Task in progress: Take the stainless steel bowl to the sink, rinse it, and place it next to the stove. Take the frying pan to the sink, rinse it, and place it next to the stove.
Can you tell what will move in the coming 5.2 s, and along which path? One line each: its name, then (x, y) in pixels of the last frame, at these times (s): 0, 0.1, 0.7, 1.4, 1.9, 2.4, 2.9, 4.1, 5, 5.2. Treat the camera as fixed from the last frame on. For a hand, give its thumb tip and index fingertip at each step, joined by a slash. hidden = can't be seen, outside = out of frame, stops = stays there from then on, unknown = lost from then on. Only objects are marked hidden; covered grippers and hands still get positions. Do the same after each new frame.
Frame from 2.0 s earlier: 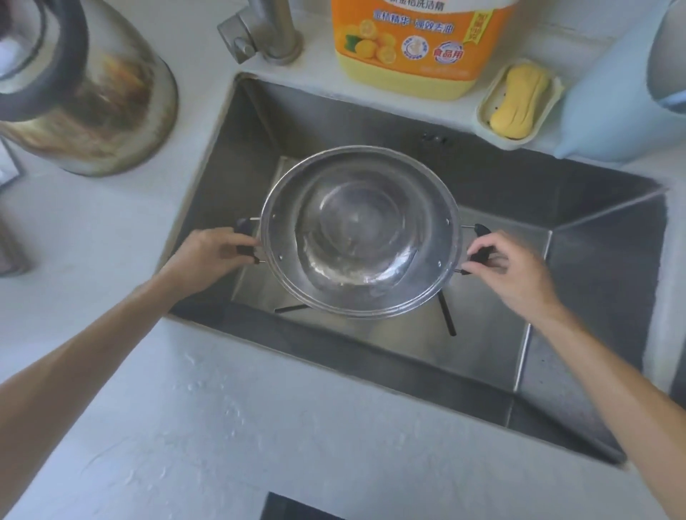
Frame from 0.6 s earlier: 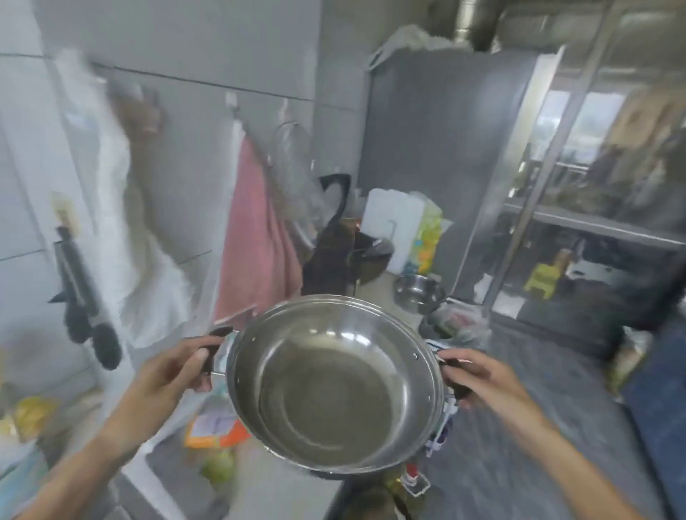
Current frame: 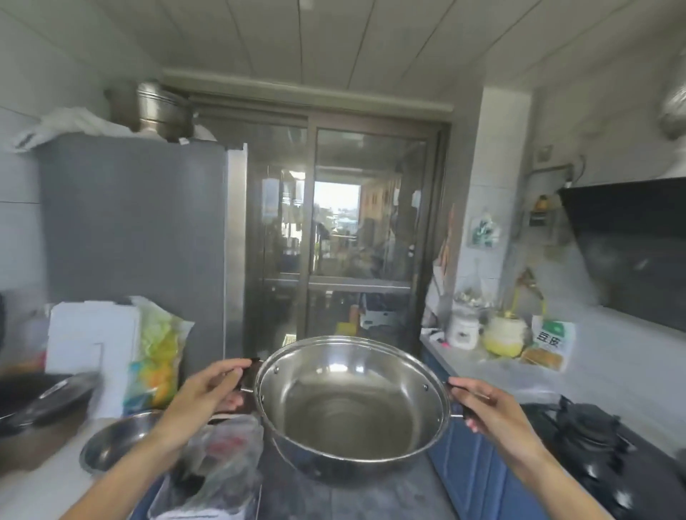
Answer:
stainless steel bowl with two handles: (352, 410) (377, 384) (408, 312) (457, 303) (469, 336) (467, 351) (464, 350) (464, 350) hidden hidden
left hand: (240, 375)/(252, 369) (280, 355)/(290, 350) (363, 292)/(368, 290) (425, 293)/(428, 292) (447, 324)/(450, 323) (449, 338)/(454, 338) (451, 317)/(454, 319) (425, 242)/(430, 245) (429, 280)/(449, 284) (427, 304)/(451, 311)
right hand: (451, 394)/(445, 384) (465, 375)/(460, 368) (455, 313)/(455, 312) (489, 305)/(492, 306) (496, 351)/(499, 350) (487, 369)/(490, 368) (472, 344)/(480, 347) (437, 252)/(448, 245) (377, 290)/(382, 289) (349, 326)/(348, 324)

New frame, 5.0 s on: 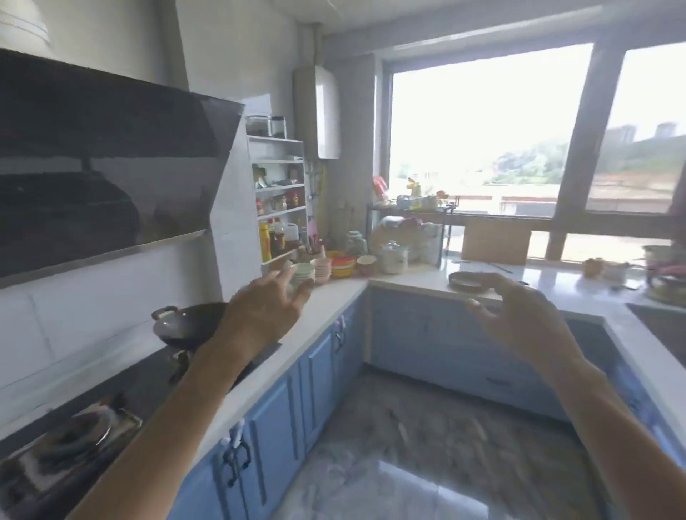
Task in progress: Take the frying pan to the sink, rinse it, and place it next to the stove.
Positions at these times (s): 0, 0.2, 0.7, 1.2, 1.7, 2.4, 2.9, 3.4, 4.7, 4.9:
small black frying pan: (469, 281) (469, 281) (469, 281) (469, 281) (469, 281) (470, 279) (545, 269) (669, 302) (674, 369) (674, 366)
left hand: (313, 276)/(300, 264) (408, 258)/(395, 249) (454, 250)/(449, 250) (453, 249)/(453, 250) (454, 261)/(453, 263) (453, 275)/(457, 269) (526, 261)/(533, 256) (646, 287)/(658, 289) outside outside
right hand: (458, 298)/(462, 274) (529, 290)/(534, 271) (532, 271)/(531, 266) (507, 259)/(503, 258) (502, 264)/(501, 262) (499, 281)/(497, 278) (573, 278)/(576, 275) outside outside outside

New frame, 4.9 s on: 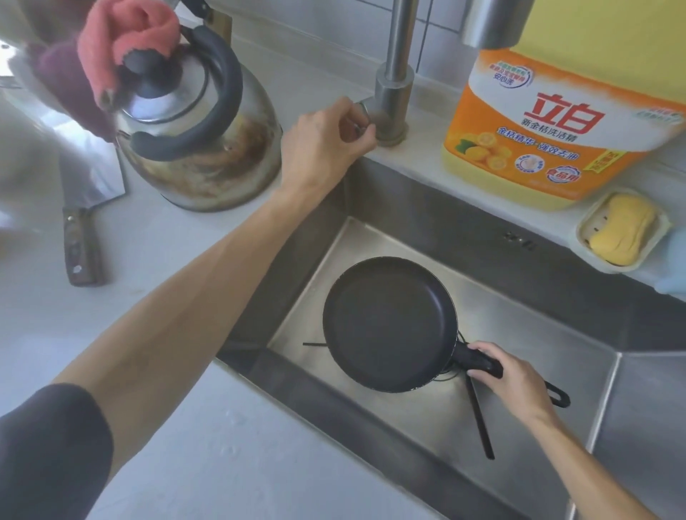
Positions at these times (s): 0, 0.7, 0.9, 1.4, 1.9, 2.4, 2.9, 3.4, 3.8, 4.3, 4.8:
small black frying pan: (390, 324) (387, 324) (381, 330) (386, 327) (414, 290) (374, 325) (430, 296) (379, 296) (419, 312) (406, 290) (408, 339)
metal faucet handle: (361, 115) (349, 127) stops
left hand: (372, 123)/(360, 125) (326, 305)/(336, 294) (322, 304)/(334, 296) (324, 290)/(330, 287) (329, 294)/(352, 275) (317, 280)/(330, 274) (341, 293)/(355, 290) (345, 239)/(358, 221) (339, 331)/(352, 323) (350, 252)/(360, 247) (326, 340)/(341, 347)
right hand: (468, 377)/(472, 349) (467, 377)/(466, 357) (463, 391)/(462, 368) (490, 371)/(476, 340) (535, 338)/(535, 308) (472, 372)/(455, 334) (558, 342)/(557, 307) (450, 375)/(444, 337) (553, 321)/(535, 286) (483, 365)/(479, 326) (534, 343)/(516, 309)

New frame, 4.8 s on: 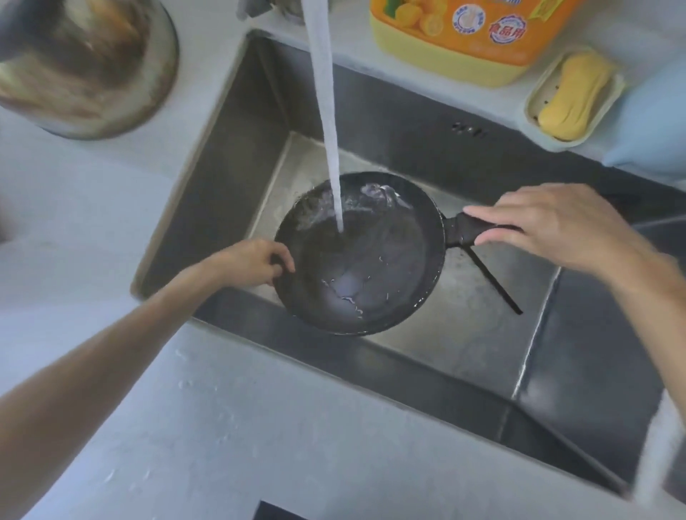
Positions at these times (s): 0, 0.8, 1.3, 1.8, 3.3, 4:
small black frying pan: (359, 253) (365, 204) (375, 225) (342, 206) (338, 224) (359, 211)
left hand: (276, 267)/(294, 271) (265, 204)/(270, 161) (277, 199)/(297, 192) (279, 150)/(283, 107) (233, 197)/(256, 127) (281, 281)/(262, 164)
right hand: (478, 236)/(462, 205) (489, 240)/(503, 227) (533, 201)/(519, 187) (415, 271)/(415, 236) (438, 249)/(416, 239) (463, 262)/(459, 229)

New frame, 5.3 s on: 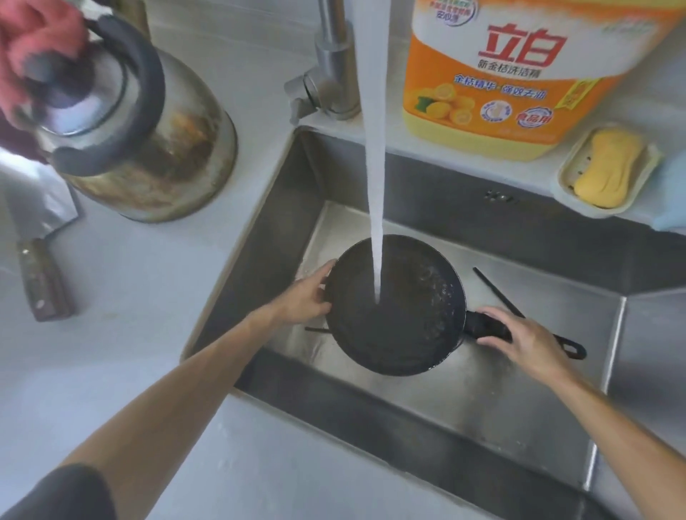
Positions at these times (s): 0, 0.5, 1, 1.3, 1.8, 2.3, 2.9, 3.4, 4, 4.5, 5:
small black frying pan: (394, 305) (400, 313) (399, 311) (399, 310) (424, 286) (626, 303) hidden hidden hidden hidden hidden
left hand: (331, 305)/(338, 260) (306, 172)/(249, 123) (332, 166)/(302, 100) (335, 310)/(344, 295) (337, 281)/(345, 271) (355, 288)/(385, 282) unknown
right hand: (477, 343)/(474, 309) (486, 346)/(482, 313) (485, 340)/(482, 311) (485, 341)/(483, 310) (529, 335)/(539, 313) outside unknown

